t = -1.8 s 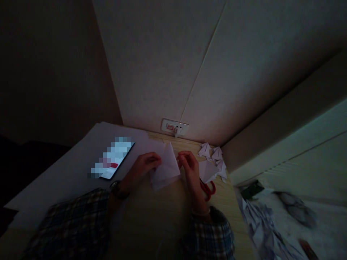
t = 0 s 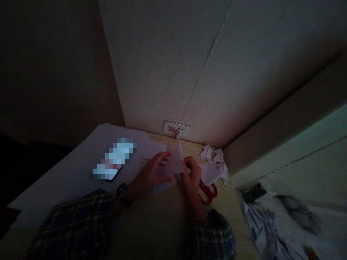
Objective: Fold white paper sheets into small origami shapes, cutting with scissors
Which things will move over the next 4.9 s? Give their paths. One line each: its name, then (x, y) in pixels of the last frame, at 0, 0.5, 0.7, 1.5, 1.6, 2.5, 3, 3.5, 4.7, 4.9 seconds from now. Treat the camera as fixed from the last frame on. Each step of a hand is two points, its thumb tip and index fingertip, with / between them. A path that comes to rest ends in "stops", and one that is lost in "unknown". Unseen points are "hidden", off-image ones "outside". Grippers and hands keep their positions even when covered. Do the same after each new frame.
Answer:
white origami paper sheet: (175, 162) (170, 157) (169, 152) (170, 159) (169, 160) (172, 154) (167, 159) (170, 158) (167, 170) (164, 164)
left hand: (171, 176)/(171, 154) (161, 157)/(161, 158) (159, 155)/(157, 147) (160, 157)/(165, 156) (160, 157)/(164, 156) (149, 149)/(156, 152) (159, 154)/(157, 152) (159, 154)/(158, 156) (162, 159)/(165, 154) (158, 155)/(160, 149)
right hand: (181, 161)/(181, 168) (182, 158)/(181, 164) (183, 159)/(179, 161) (184, 161)/(185, 154) (183, 161)/(182, 156) (182, 158)/(182, 162) (181, 158)/(180, 162) (181, 159)/(179, 163) (178, 160)/(177, 158) (181, 160)/(180, 152)

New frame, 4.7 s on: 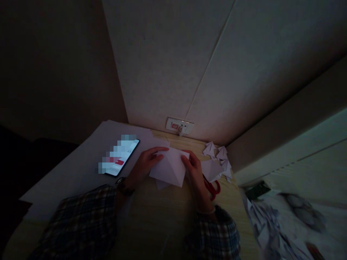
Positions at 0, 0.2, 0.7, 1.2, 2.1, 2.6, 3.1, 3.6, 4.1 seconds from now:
white origami paper sheet: (170, 167) (168, 161) (169, 163) (170, 168) (170, 160) (172, 157) (172, 158) (168, 170) (167, 160)
left hand: (166, 155)/(168, 151) (162, 151)/(164, 145) (162, 153)/(165, 148) (165, 153)/(166, 147) (162, 152)/(162, 150) (164, 153)/(162, 154) (162, 151)/(161, 151) (166, 154)/(165, 146) (166, 155)/(165, 151)
right hand: (181, 157)/(181, 155) (185, 156)/(183, 149) (181, 160)/(184, 145) (181, 162)/(180, 156) (183, 155)/(181, 157) (187, 155)/(186, 152) (188, 156)/(187, 153) (186, 160)/(179, 159) (181, 157)/(182, 147)

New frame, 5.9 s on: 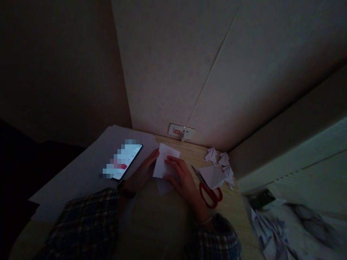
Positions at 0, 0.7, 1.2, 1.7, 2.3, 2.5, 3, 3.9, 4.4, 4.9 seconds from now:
white origami paper sheet: (165, 160) (164, 159) (163, 161) (164, 161) (171, 167) (173, 168) (171, 169) (176, 168) (175, 167) (173, 168)
right hand: (165, 177)/(163, 161) (166, 175)/(162, 169) (173, 172)/(162, 170) (174, 172)/(164, 169) (185, 165)/(179, 164) (186, 163)/(183, 163) (185, 162)/(184, 164) (189, 160)/(188, 163) (187, 160)/(187, 160) (186, 161)/(186, 162)

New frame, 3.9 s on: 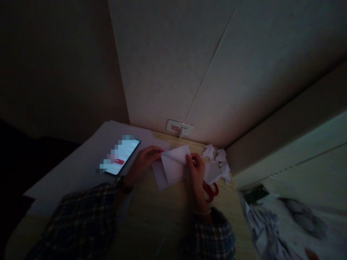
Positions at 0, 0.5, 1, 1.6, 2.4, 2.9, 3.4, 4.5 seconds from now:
white origami paper sheet: (175, 162) (173, 162) (172, 163) (171, 163) (167, 181) (159, 180) (158, 181) (167, 163)
left hand: (163, 153)/(164, 152) (164, 153)/(162, 154) (163, 152)/(158, 155) (162, 153)/(158, 150) (167, 164)/(167, 164) (163, 157)/(166, 158) (163, 158)/(166, 152) (164, 154)/(165, 154)
right hand: (188, 155)/(187, 158) (186, 155)/(186, 155) (185, 156)/(185, 157) (185, 156)/(188, 153) (177, 160)/(176, 164) (172, 165)/(171, 169) (168, 166)/(169, 173) (175, 161)/(172, 167)

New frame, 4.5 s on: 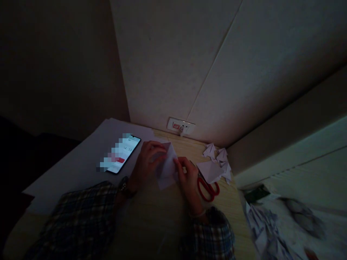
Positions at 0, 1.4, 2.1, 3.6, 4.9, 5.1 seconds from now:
white origami paper sheet: (168, 162) (165, 160) (171, 154) (182, 150) (179, 150) (176, 151)
left hand: (164, 153)/(166, 153) (168, 155)/(165, 161) (171, 159)/(167, 161) (169, 158)/(168, 160) (171, 163)/(171, 154) (170, 165)/(179, 155)
right hand: (176, 160)/(173, 166) (173, 161)/(172, 170) (182, 159)/(179, 166) (196, 155)/(193, 163) (191, 154)/(188, 161) (187, 156)/(187, 162)

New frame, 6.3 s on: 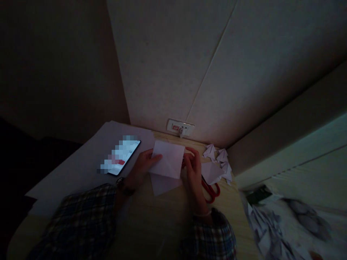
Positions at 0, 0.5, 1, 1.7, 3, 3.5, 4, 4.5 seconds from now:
left hand: (164, 155)/(165, 154) (163, 157)/(165, 151) (165, 161)/(169, 155) (171, 168)/(174, 158) (168, 164)/(171, 156) (167, 161)/(166, 153) (167, 162)/(167, 154) (168, 161)/(169, 158)
right hand: (186, 157)/(185, 149) (176, 167)/(164, 162) (171, 165)/(173, 158) (174, 162)/(170, 160) (180, 158)/(180, 159) (179, 158)/(179, 158) (178, 158)/(179, 160) (180, 157)/(181, 157)

